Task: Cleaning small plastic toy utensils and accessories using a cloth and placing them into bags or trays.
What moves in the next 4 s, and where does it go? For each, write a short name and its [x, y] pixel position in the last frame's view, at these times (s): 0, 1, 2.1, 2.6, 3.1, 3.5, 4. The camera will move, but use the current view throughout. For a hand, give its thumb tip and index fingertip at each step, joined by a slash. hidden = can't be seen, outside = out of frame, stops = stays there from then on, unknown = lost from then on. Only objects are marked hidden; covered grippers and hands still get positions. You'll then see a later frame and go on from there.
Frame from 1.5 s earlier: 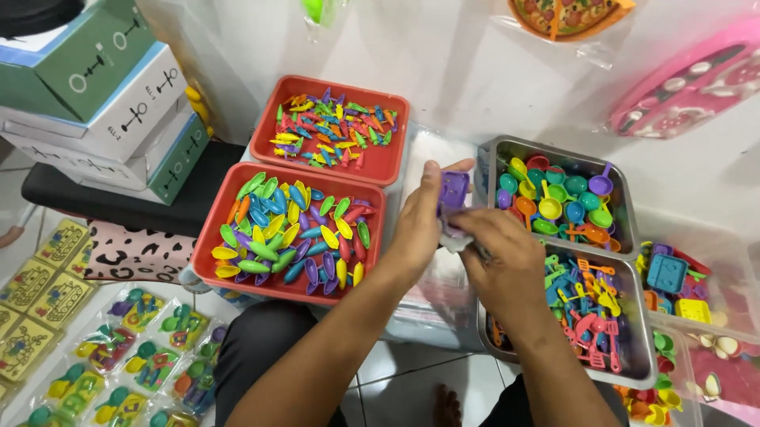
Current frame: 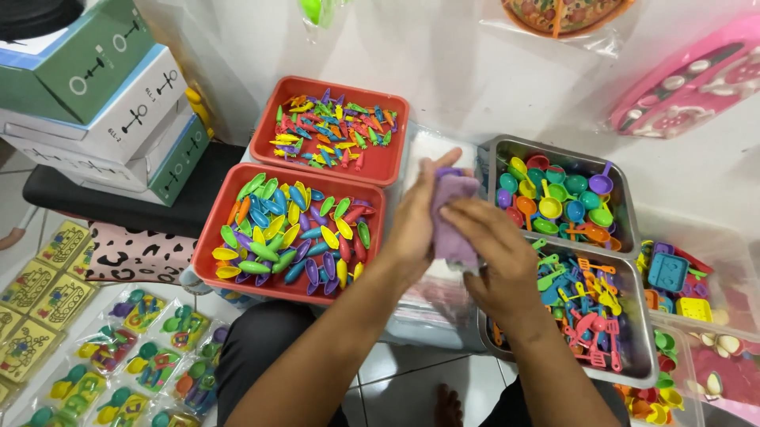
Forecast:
purple cleaning cloth: [455, 219] [480, 221] [487, 228] [479, 236] [447, 252] [462, 247] [471, 238]
purple toy stove with yellow burners: [449, 180] [445, 216] hidden [455, 198] [428, 190] [425, 196] [441, 204]
left hand: [420, 158]/[459, 149] [449, 169]/[456, 213] [456, 176]/[484, 187] [428, 170]/[479, 162] [380, 155]/[448, 140] [372, 151]/[444, 135] [391, 153]/[473, 151]
right hand: [442, 243]/[444, 211] [482, 215]/[465, 199] [485, 215]/[471, 200] [469, 229]/[466, 211] [439, 239]/[427, 230] [450, 233]/[443, 227] [466, 222]/[454, 206]

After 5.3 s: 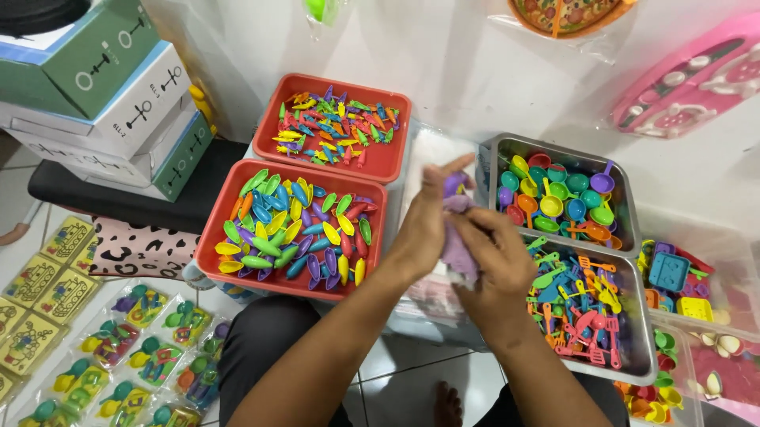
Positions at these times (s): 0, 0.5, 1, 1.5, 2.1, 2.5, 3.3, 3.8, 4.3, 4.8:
purple cleaning cloth: [458, 240] [461, 242] [478, 232] [548, 201] [556, 224] [535, 211] [510, 231] [524, 228] [506, 231] [508, 235]
purple toy stove with yellow burners: [455, 187] [420, 185] [438, 199] [453, 212] [442, 221] stops
left hand: [425, 169]/[472, 159] [360, 141]/[430, 120] [477, 194]/[473, 259] [474, 189]/[468, 176] [573, 271]/[538, 194] [529, 208]/[536, 249] [481, 218]/[493, 192] [494, 217]/[494, 183] [500, 229]/[503, 216] [506, 224]/[495, 219]
right hand: [445, 236]/[447, 218] [451, 236]/[447, 223] [472, 222]/[470, 210] [547, 206]/[565, 182] [625, 191]/[551, 195] [522, 228]/[531, 193] [538, 229]/[540, 215] [545, 232]/[549, 210] [515, 268]/[507, 209] [531, 231]/[524, 208]

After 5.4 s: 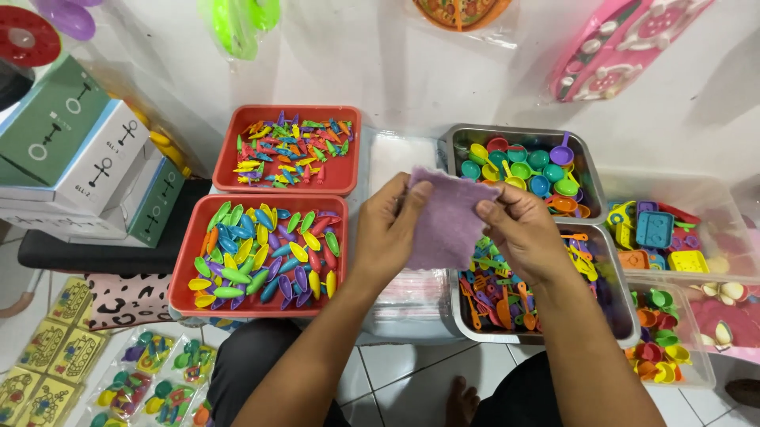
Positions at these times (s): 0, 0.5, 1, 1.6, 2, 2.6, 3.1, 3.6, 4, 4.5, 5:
purple cleaning cloth: [448, 218] [434, 215] [409, 191] [380, 197] [390, 185] [404, 211] [442, 189] [432, 195] [422, 206] [419, 207] [430, 185]
light green toy cup: hidden hidden hidden [686, 325] [705, 266] [415, 197] [474, 188] [461, 192] [442, 195] [438, 200] [445, 195]
left hand: [426, 183]/[432, 204] [422, 200]/[421, 204] [397, 184]/[402, 149] [377, 186]/[379, 170] [383, 179]/[389, 182] [387, 193]/[414, 204] [459, 223]/[453, 207] [441, 211]/[449, 210] [395, 188]/[434, 182] [411, 188]/[431, 193] [396, 190]/[423, 185]
right hand: [478, 202]/[478, 206] [442, 226]/[457, 182] [717, 362]/[683, 343] [665, 332]/[686, 325] [719, 274]/[698, 251] [412, 213]/[424, 180] [472, 206]/[475, 177] [455, 207]/[466, 174] [441, 205]/[446, 174] [446, 209]/[442, 190] [448, 205]/[450, 179]

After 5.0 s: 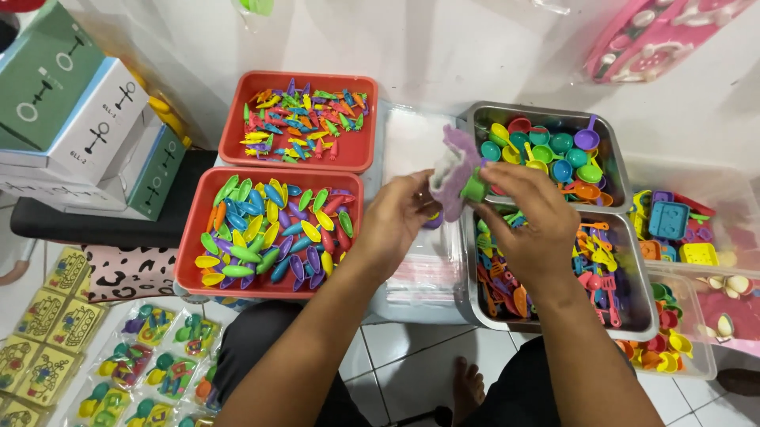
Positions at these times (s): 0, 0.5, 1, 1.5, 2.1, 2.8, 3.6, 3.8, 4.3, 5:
purple cleaning cloth: [455, 173] [463, 190] [463, 188] [471, 198] [466, 200] [436, 182] [399, 155] [391, 159] [418, 165] [436, 167]
light green toy cup: [474, 186] [469, 201] [465, 215] hidden hidden [496, 179] [440, 203] stops
teal toy pan: hidden hidden hidden hidden hidden hidden hidden hidden [563, 135] [461, 182]
left hand: [419, 176]/[447, 173] [453, 194]/[450, 184] [452, 189]/[441, 180] [460, 200]/[449, 166] [468, 203]/[447, 166] [413, 164]/[414, 147] [392, 153]/[389, 142] [382, 147]/[381, 138] [417, 154]/[415, 145] [449, 184]/[446, 171]
right hand: [473, 196]/[479, 169] [463, 221]/[515, 177] [462, 218]/[471, 187] [476, 220]/[487, 185] [477, 217]/[483, 181] [494, 193]/[523, 134] [461, 217]/[465, 190] [570, 163]/[570, 151] [567, 145]/[564, 124] [478, 181]/[479, 164]

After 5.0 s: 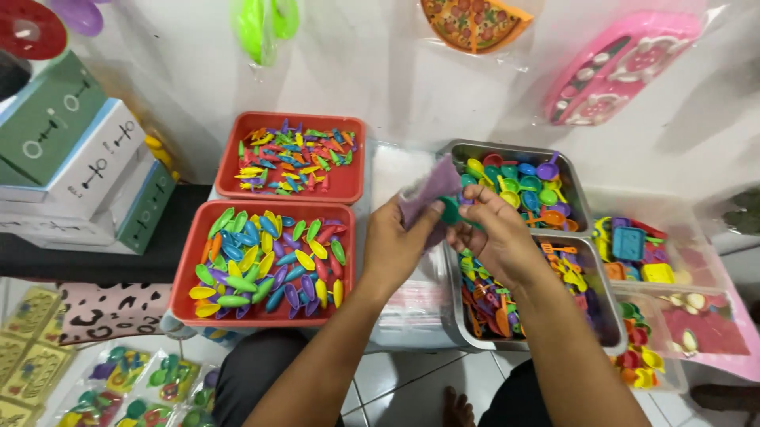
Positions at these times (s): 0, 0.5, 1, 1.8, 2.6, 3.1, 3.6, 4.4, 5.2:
purple cleaning cloth: [429, 197] [469, 193] [445, 216] [479, 244] [454, 198] [450, 210] [470, 257] [454, 197] [447, 209]
teal toy pan: [450, 210] hidden hidden hidden [450, 200] [459, 230] hidden hidden [481, 182]
left hand: [441, 212]/[438, 200] [439, 210]/[466, 191] [434, 219]/[441, 204] [457, 248]/[457, 239] [447, 207]/[457, 232] [430, 212]/[438, 206] [451, 234]/[454, 240] [447, 213]/[451, 233] [448, 216]/[432, 234]
right hand: [465, 210]/[466, 194] [476, 217]/[463, 223] [470, 224]/[456, 229] [500, 256]/[508, 266] [468, 228]/[455, 220] [478, 241]/[462, 236] [489, 258]/[473, 265] [450, 235]/[461, 252] [490, 184]/[483, 179]

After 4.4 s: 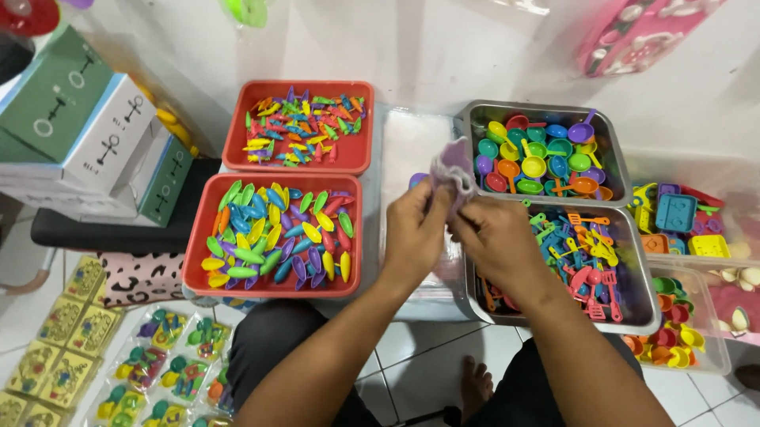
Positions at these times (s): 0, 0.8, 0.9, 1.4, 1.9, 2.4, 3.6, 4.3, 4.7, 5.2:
purple cleaning cloth: [454, 173] [444, 187] [405, 176] [365, 163] [354, 153] [363, 154] [398, 167] [403, 172] stops
purple toy stove with yellow burners: [419, 184] [419, 184] [419, 184] [419, 184] [411, 204] [429, 178] stops
light green toy cup: [427, 207] [427, 207] [427, 207] [427, 207] [426, 205] [432, 178] stops
teal toy pan: hidden [491, 153] [512, 150] [438, 178] [434, 185] [438, 158] stops
green toy utensil set: hidden hidden hidden hidden hidden hidden [514, 222] [544, 207] [513, 216] [513, 216]
left hand: [445, 190]/[451, 213] [445, 195]/[429, 215] [409, 162]/[409, 183] [361, 131]/[363, 131] [369, 142]/[353, 131] [352, 137]/[363, 146] [396, 152]/[398, 160] [400, 156]/[403, 163] stops
right hand: [451, 215]/[462, 232] [498, 155]/[490, 150] [521, 149]/[513, 140] [451, 179]/[457, 162] [434, 228]/[427, 175] [476, 182]/[473, 141] [548, 226]/[552, 226] [555, 200]/[551, 192] [539, 244]/[546, 231] [540, 252]/[544, 238]

